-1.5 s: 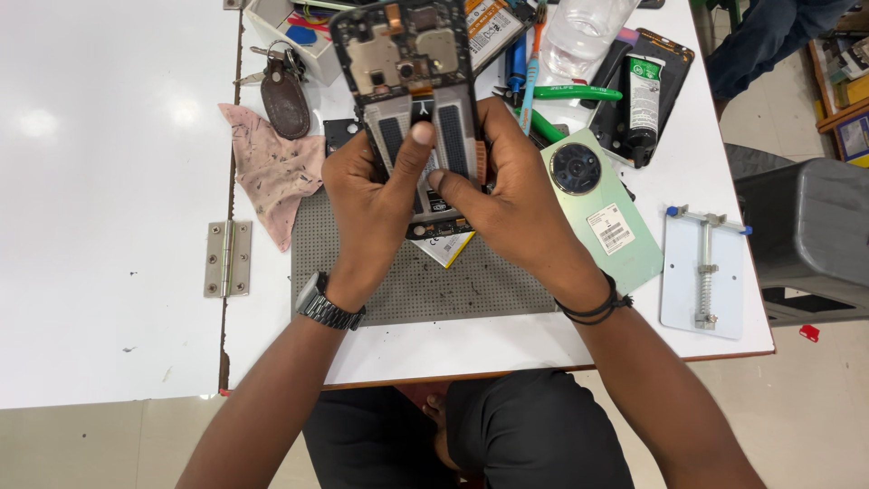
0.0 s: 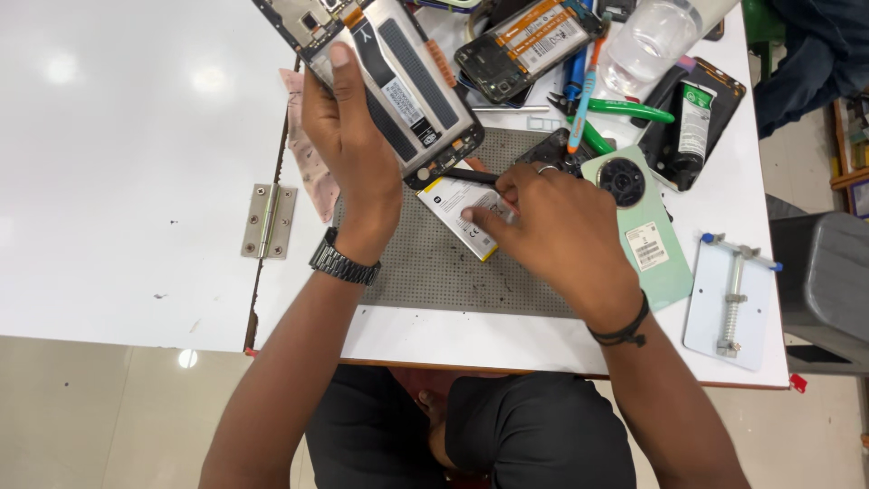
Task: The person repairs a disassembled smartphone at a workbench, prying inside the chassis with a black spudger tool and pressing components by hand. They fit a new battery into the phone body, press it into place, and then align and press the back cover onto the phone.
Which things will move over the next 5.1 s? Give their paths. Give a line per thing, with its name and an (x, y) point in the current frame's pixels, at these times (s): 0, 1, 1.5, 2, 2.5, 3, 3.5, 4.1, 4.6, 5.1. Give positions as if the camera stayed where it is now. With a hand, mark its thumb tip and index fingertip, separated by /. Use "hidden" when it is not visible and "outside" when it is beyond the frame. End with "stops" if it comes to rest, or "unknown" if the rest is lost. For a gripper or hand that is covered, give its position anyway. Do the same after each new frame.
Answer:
open phone chassis: (377, 75) (400, 80) (422, 83) (459, 100) (463, 104) (448, 101) (440, 98) (436, 101) (451, 103) (457, 101)
white battery with yellow edges: (464, 212) (479, 226) (607, 88) (512, 127) (491, 140) (483, 137) (470, 135) (466, 138) (480, 145) (482, 129)
black tweezers: (475, 177) (459, 215) stops
left hand: (341, 64)/(370, 61) (349, 72)/(383, 51) (374, 79)/(403, 55) (430, 104)/(449, 92) (428, 108)/(448, 96) (407, 111)/(431, 90) (397, 112)/(424, 87) (391, 121)/(417, 84) (407, 122)/(429, 81) (462, 116)/(449, 80)
right hand: (471, 217)/(508, 198) (476, 218)/(496, 170) (613, 101)/(645, 70) (526, 130)/(559, 100) (500, 141)/(534, 106) (493, 145)/(519, 99) (496, 146)/(496, 95) (491, 152)/(498, 126) (497, 154)/(499, 139) (505, 138)/(515, 123)

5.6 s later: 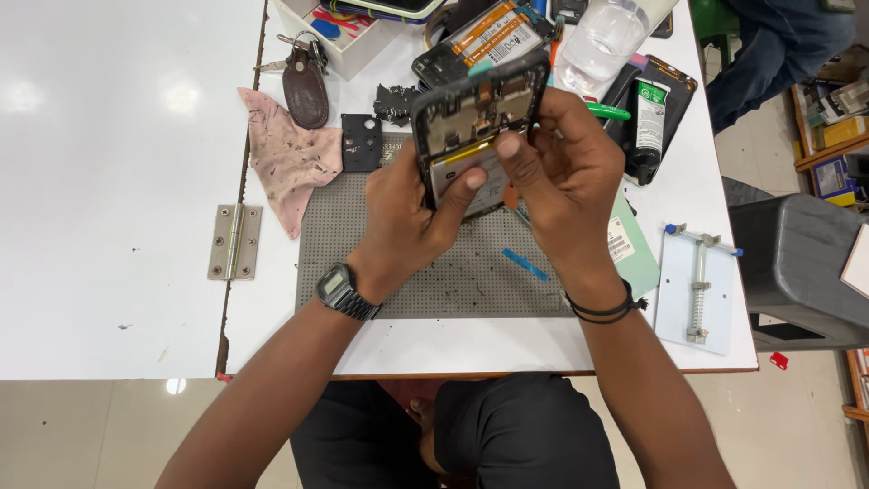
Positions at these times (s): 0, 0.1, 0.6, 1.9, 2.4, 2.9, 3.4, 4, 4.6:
open phone chassis: (475, 136) (475, 141) (494, 191) (494, 187) (429, 120) (396, 104) (396, 103) (398, 103) (420, 111)
white battery with yellow edges: (471, 177) (469, 177) hidden hidden (436, 151) (409, 130) (408, 130) (409, 137) (429, 148)
left hand: (481, 176)/(458, 139) (484, 183)/(459, 146) (477, 202)/(463, 162) (474, 199)/(459, 167) (434, 121)/(420, 101) (391, 95)/(389, 73) (390, 101)/(386, 73) (391, 99)/(388, 76) (422, 122)/(411, 94)
right hand: (507, 140)/(511, 106) (508, 147)/(512, 117) (497, 193)/(507, 152) (500, 192)/(505, 165) (489, 136)/(476, 117) (456, 165)/(445, 162) (470, 148)/(447, 141) (447, 165)/(446, 149) (458, 159)/(457, 156)

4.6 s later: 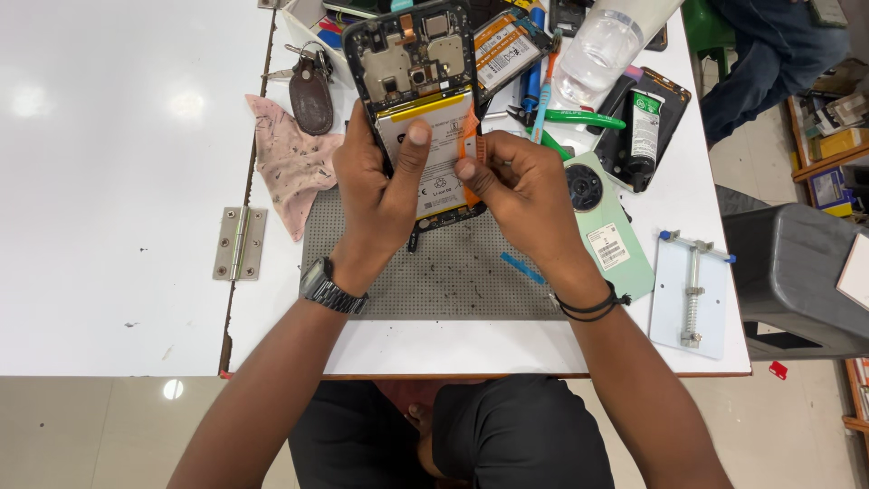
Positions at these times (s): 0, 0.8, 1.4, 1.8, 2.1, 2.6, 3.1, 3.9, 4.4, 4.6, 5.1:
open phone chassis: (421, 120) (441, 128) (441, 132) (463, 141) (484, 161) (385, 112) (392, 113) (354, 123) (347, 116) (342, 114) (323, 98)
white battery with yellow edges: (429, 155) (445, 168) (446, 171) (459, 181) (470, 193) (401, 135) (409, 131) (377, 136) (369, 130) (364, 128) (347, 112)
mint green back cover: (603, 231) (603, 231) (603, 231) (603, 231) (603, 231) (603, 231) (603, 231) (603, 231) (595, 227) (596, 222) (495, 302)
left hand: (422, 130)/(412, 103) (444, 143)/(429, 113) (443, 150)/(432, 114) (460, 167)/(443, 138) (474, 189)/(457, 157) (376, 105)/(373, 90) (317, 116)/(371, 85) (290, 132)/(385, 83) (283, 125)/(367, 69) (279, 122)/(363, 68) (254, 109)/(347, 47)
right hand: (457, 165)/(456, 163) (471, 150)/(469, 160) (468, 152)/(474, 163) (500, 147)/(503, 117) (502, 168)/(511, 147) (430, 184)/(472, 102) (415, 218)/(465, 113) (560, 157)/(598, 138) (565, 249)/(627, 217) (572, 241)/(629, 215) (499, 327)/(531, 277)

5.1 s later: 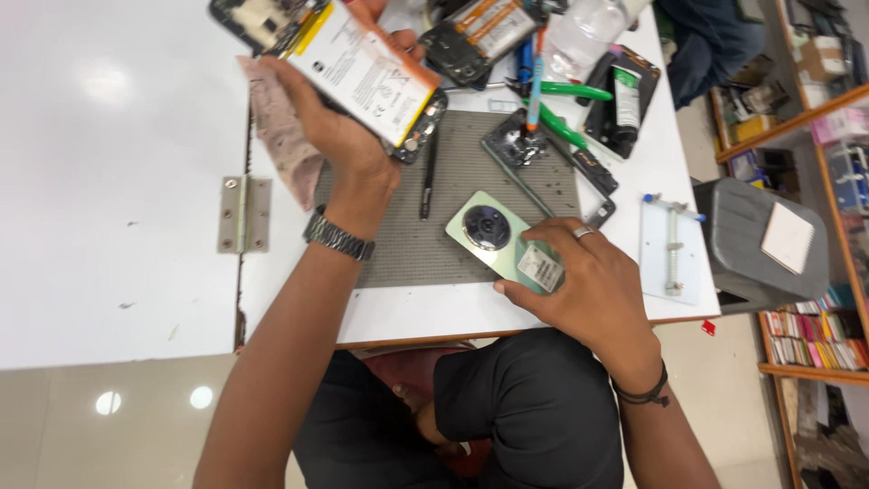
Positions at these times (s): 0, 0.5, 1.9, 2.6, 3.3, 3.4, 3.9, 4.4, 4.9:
open phone chassis: (337, 57) (361, 66) (471, 132) (472, 142) (470, 146) (465, 143) (475, 146) (485, 149) (486, 153)
white battery with yellow edges: (361, 73) (383, 83) (481, 157) (485, 165) (490, 166) (486, 161) (488, 168) stops
mint green back cover: (520, 253) (502, 251) stops
green-edged black phone midframe: (547, 171) (543, 171) (616, 131) (505, 93) (501, 107) (499, 102) (509, 100) (499, 107) (502, 108)
left hand: (266, 66)/(361, 5) (288, 66)/(386, 5) (457, 122)/(507, 103) (437, 138)/(476, 140) (434, 137)/(468, 130) (433, 136)/(468, 125) (442, 140)/(483, 135) (442, 137)/(485, 123) (443, 141)/(490, 124)
right hand: (505, 286)/(532, 238) (532, 233)/(575, 191) (589, 223)/(600, 153) (481, 193)/(540, 120) (465, 202)/(522, 124) (465, 202)/(515, 119) (472, 186)/(495, 141) (468, 190)/(495, 133) (475, 188)/(488, 139)

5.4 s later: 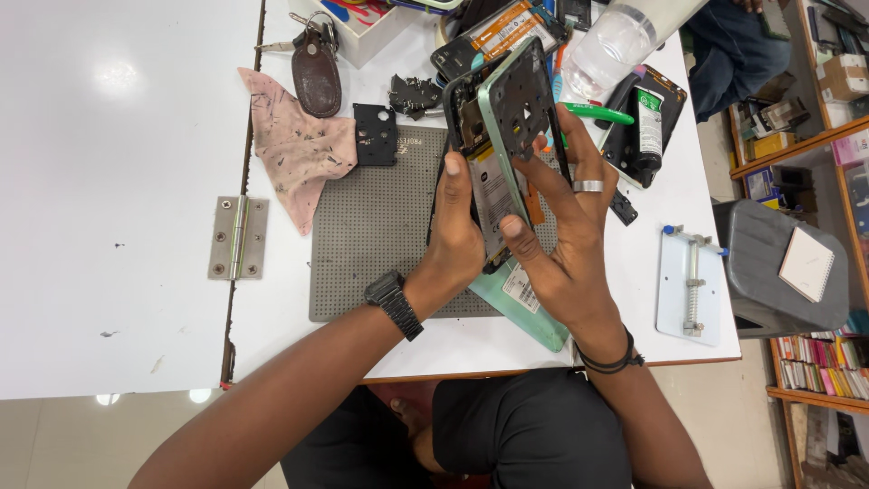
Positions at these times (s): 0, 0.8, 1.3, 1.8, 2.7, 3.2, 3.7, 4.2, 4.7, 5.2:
open phone chassis: (486, 170) (486, 168) (489, 171) (490, 170) (506, 146) (513, 144) (515, 144) (517, 175) stops
white battery with yellow edges: (494, 193) (494, 195) (496, 195) (498, 202) (513, 199) (515, 191) (517, 192) (522, 205) stops
green-edged black phone midframe: (530, 147) (530, 146) (535, 146) (525, 153) (542, 158) (550, 156) (548, 153) (559, 153) (577, 145) (570, 151)
left hand: (451, 166)/(497, 137) (451, 164)/(496, 146) (451, 164)/(496, 136) (463, 168)/(500, 122) (480, 169)/(510, 127) (482, 176)/(510, 128) (486, 173)/(514, 133) (486, 168)/(529, 150) stops
right hand: (503, 221)/(514, 161) (496, 224)/(535, 157) (498, 225)/(531, 157) (497, 227)/(517, 156) (527, 215)/(529, 152) (544, 214)/(536, 146) (539, 217)/(533, 147) (535, 218)/(537, 151) (548, 208)/(554, 151) (539, 208)/(577, 152)

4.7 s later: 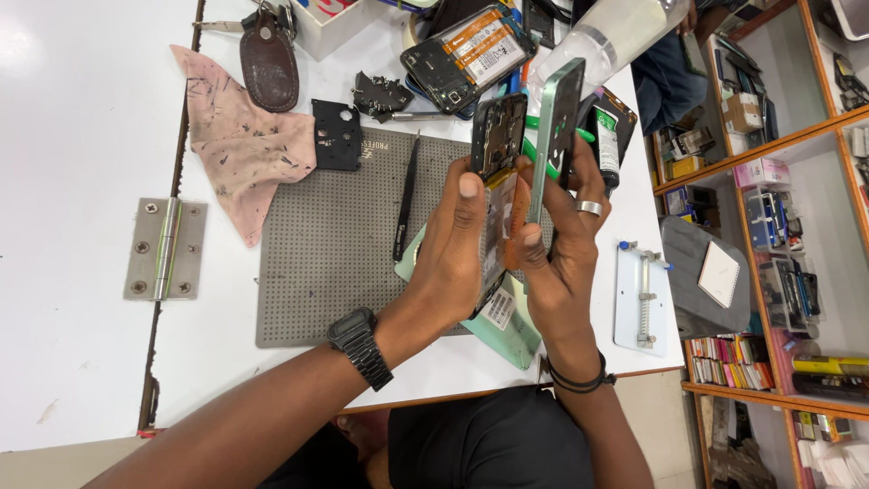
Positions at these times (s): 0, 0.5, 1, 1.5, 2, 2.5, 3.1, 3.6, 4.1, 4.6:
open phone chassis: (497, 190) (494, 192) (497, 191) (495, 188) (491, 185) (489, 179) (492, 163) stops
green-edged black phone midframe: (550, 163) (542, 168) (548, 165) (533, 173) (530, 175) (518, 176) (521, 191) (529, 188) (528, 187) (518, 187)
right hand: (522, 226)/(524, 167) (512, 225)/(546, 169) (519, 239)/(554, 163) (510, 243)/(523, 176) (509, 245)/(516, 182) (505, 251)/(509, 180) (518, 244)/(510, 177) (526, 240)/(519, 170) (517, 239)/(515, 174) (494, 242)/(512, 170)

